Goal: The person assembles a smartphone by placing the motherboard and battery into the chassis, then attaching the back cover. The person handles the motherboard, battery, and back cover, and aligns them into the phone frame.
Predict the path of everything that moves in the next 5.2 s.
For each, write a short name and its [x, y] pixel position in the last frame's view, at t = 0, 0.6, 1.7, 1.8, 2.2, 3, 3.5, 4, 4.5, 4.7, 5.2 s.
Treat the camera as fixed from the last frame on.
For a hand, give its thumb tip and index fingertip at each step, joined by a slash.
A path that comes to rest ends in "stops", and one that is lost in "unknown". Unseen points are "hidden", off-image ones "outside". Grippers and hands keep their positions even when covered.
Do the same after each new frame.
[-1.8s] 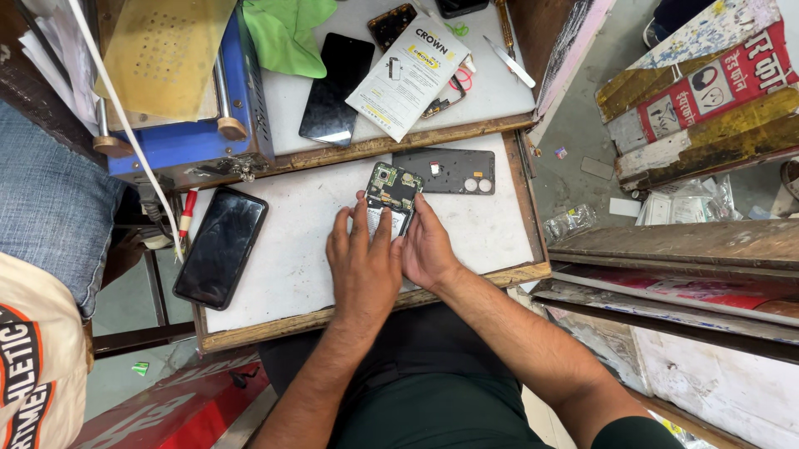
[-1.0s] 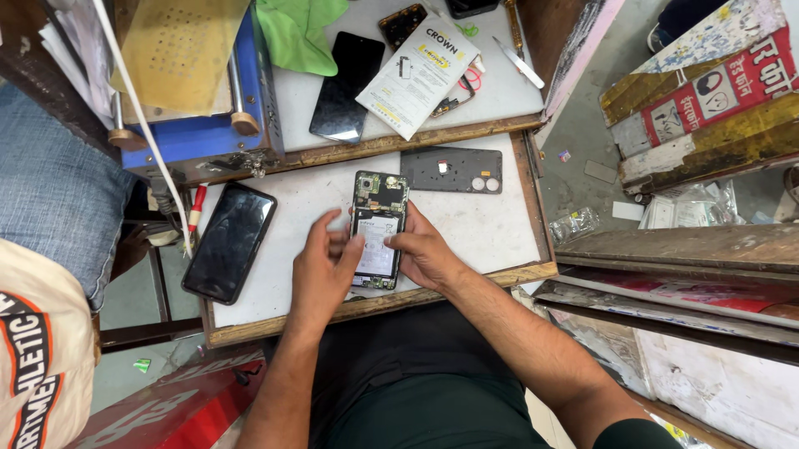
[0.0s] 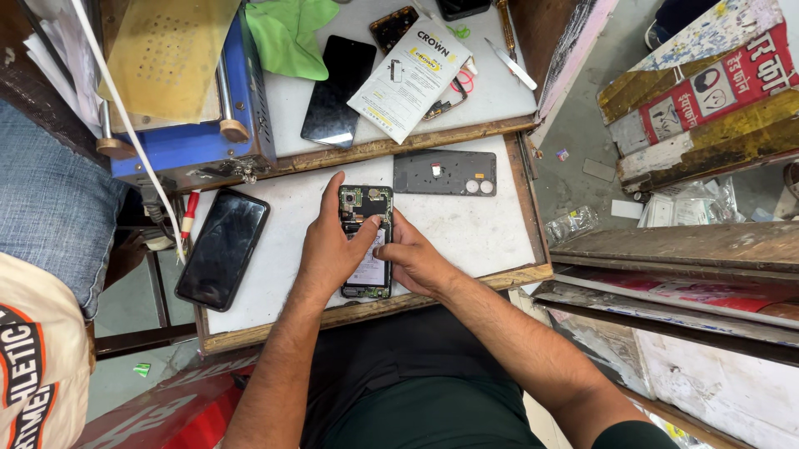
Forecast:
open smartphone chassis with motherboard and battery: [366, 242] [365, 242] [371, 244] [370, 245] [368, 250] [369, 251] [366, 251] [368, 238] [347, 232] [323, 269] [357, 257]
white CROWN packet: [409, 77] [409, 77] [409, 77] [409, 77] [409, 77] [409, 77] [409, 77] [409, 77] [400, 91] [373, 204] [369, 258]
left hand: [376, 222]/[339, 173] [378, 224]/[348, 174] [365, 241]/[356, 215] [368, 236]/[361, 214] [369, 234]/[365, 223] [371, 235]/[368, 221] [365, 235]/[364, 220] [360, 239]/[357, 215] [337, 234]/[336, 210] [314, 269]/[314, 232] [356, 251]/[362, 226]
right hand: [379, 255]/[363, 206] [380, 258]/[365, 203] [390, 221]/[377, 205] [388, 220]/[373, 208] [387, 229]/[372, 212] [389, 229]/[374, 213] [385, 229]/[371, 213] [390, 199]/[374, 195] [416, 126]/[409, 132] [415, 195]/[428, 185] [422, 214]/[413, 198]

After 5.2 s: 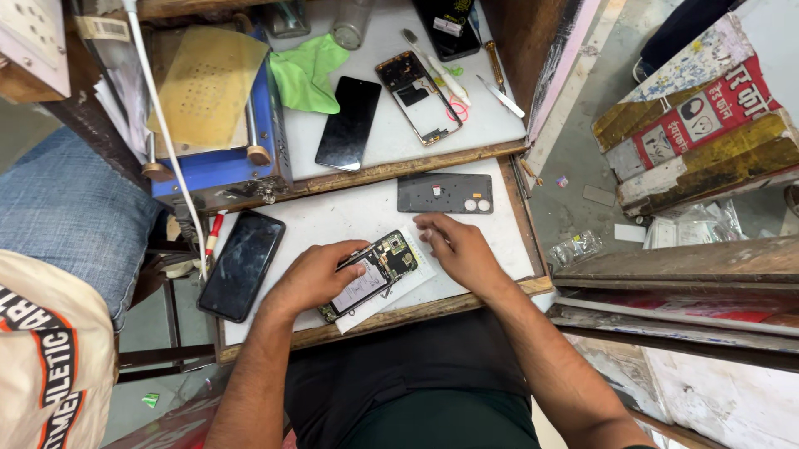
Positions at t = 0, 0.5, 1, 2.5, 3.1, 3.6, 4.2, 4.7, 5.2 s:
open smartphone chassis with motherboard and battery: [366, 274] [374, 277] [370, 262] [378, 257] stops
phone mid-frame with camera lenses: [419, 97] [419, 97] [419, 97] [360, 174] [353, 203] [361, 217] [360, 224] stops
left hand: [365, 270]/[370, 246] [384, 314]/[383, 253] [360, 308]/[346, 248] [349, 260]/[342, 235] [307, 220]/[310, 197] [344, 220]/[346, 205] [376, 241]/[383, 232] [370, 258]/[379, 242] [371, 267]/[381, 247]
right hand: [426, 234]/[418, 219] [430, 277]/[426, 257] [423, 285]/[415, 261] [404, 228]/[393, 225] [417, 184]/[419, 153] [409, 213]/[408, 184] [409, 220]/[404, 192] [407, 223]/[400, 203] [405, 222]/[400, 204]

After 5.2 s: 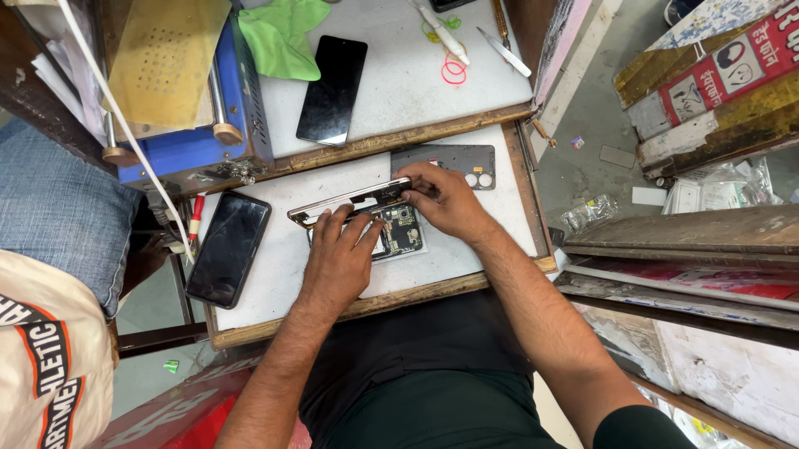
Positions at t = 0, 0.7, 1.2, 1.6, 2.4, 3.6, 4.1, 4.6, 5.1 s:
phone mid-frame with camera lenses: [351, 202] [349, 205] [349, 205] [350, 206] [349, 206] [353, 204] [355, 204] [372, 235] [377, 240]
left hand: [368, 243]/[378, 222] [367, 247]/[379, 227] [368, 247]/[380, 226] [370, 247]/[381, 227] [372, 247]/[381, 225] [385, 250]/[386, 225] [364, 252]/[358, 226] [319, 254]/[312, 230] [323, 269]/[324, 249]
right hand: [403, 196]/[397, 177] [403, 200]/[397, 184] [402, 199]/[397, 185] [403, 199]/[398, 184] [402, 200]/[397, 185] [408, 198]/[406, 183] [410, 196]/[409, 183] [417, 225]/[406, 212] [428, 272]/[418, 246]

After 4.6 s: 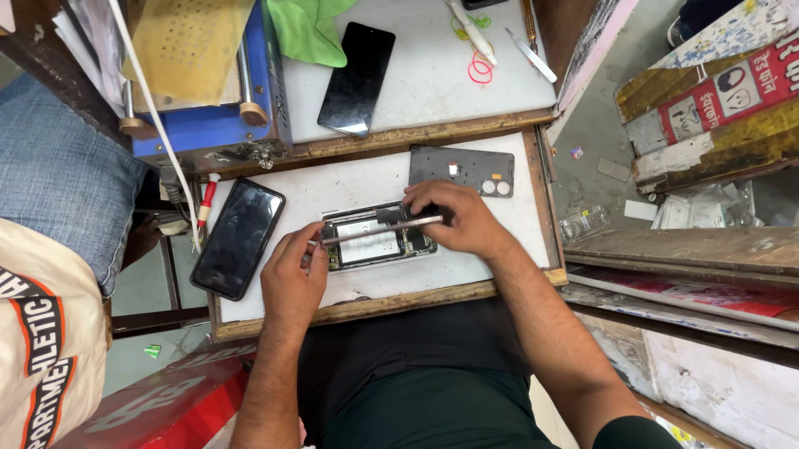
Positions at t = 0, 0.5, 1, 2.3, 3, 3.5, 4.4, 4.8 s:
left hand: [324, 245]/[318, 221] [326, 260]/[328, 241] [342, 265]/[330, 249] [331, 248]/[313, 213] [340, 248]/[333, 212] [365, 261]/[369, 243] [371, 259]/[377, 248] [353, 283]/[343, 231]
right hand: [425, 223]/[416, 209] [432, 270]/[424, 243] [428, 261]/[423, 231] [410, 268]/[405, 228] [384, 260]/[366, 229] [395, 269]/[387, 240] [394, 269]/[391, 255] [400, 265]/[398, 268]

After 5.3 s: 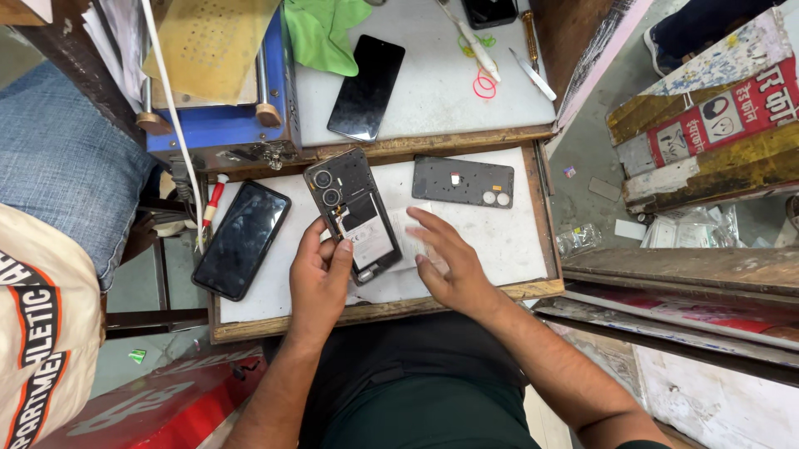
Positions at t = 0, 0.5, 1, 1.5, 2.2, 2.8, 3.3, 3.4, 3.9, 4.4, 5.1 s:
open smartphone chassis with motherboard and battery: [355, 220] [390, 222] [338, 236] [351, 252] [416, 246] [420, 246] [420, 248] [408, 243] [348, 249] [343, 259] [341, 228]
phone mid-frame with camera lenses: [352, 216] [397, 213] [344, 230] [367, 229] [421, 217] [423, 220] [423, 222] [413, 220] [353, 240] [343, 252] [341, 221]
left hand: [349, 243]/[342, 215] [406, 265]/[381, 215] [372, 281]/[339, 219] [394, 266]/[364, 212] [440, 247]/[394, 211] [438, 247]/[396, 214] [437, 247]/[396, 219] [433, 249]/[382, 211] [378, 274]/[343, 202] [337, 290]/[342, 204] [340, 231]/[336, 184]
right hand: [416, 256]/[406, 228] [393, 253]/[408, 178] [366, 279]/[340, 206] [385, 272]/[361, 199] [415, 203]/[424, 192] [419, 215]/[427, 192] [425, 219]/[430, 201] [416, 230]/[419, 199] [376, 266]/[361, 230] [384, 311]/[370, 228] [411, 262]/[388, 237]

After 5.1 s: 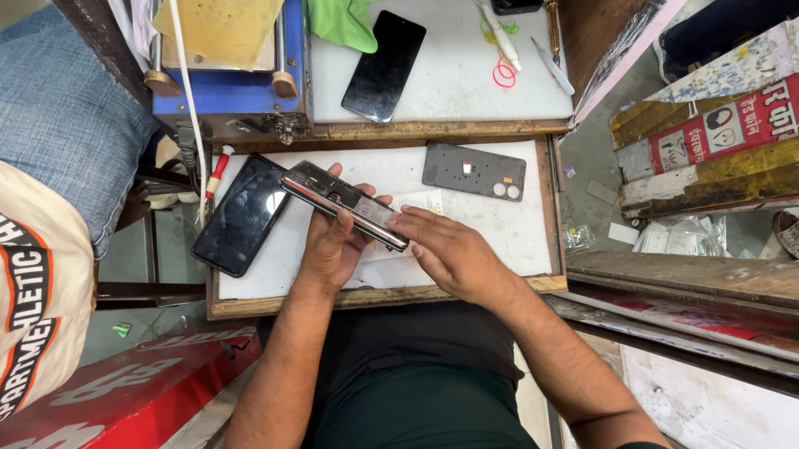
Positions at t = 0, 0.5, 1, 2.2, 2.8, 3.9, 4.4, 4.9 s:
open smartphone chassis with motherboard and battery: [345, 211] [346, 210] [366, 204] [375, 224] [348, 258] [359, 236] [363, 218] [361, 217]
phone mid-frame with camera lenses: [346, 203] [349, 204] [368, 197] [386, 206] [384, 247] [385, 214] [381, 195] [382, 198]
left hand: [345, 213]/[341, 166] [336, 196]/[348, 180] [413, 224]/[341, 172] [417, 234]/[348, 189] [385, 295]/[347, 213] [403, 265]/[357, 198] [409, 245]/[362, 179] [408, 245]/[360, 181]
right hand: [415, 250]/[393, 223] [421, 242]/[392, 214] [400, 224]/[381, 181] [420, 218]/[408, 192] [373, 297]/[357, 216] [382, 242]/[372, 219] [376, 211]/[373, 194] [377, 216]/[367, 193]

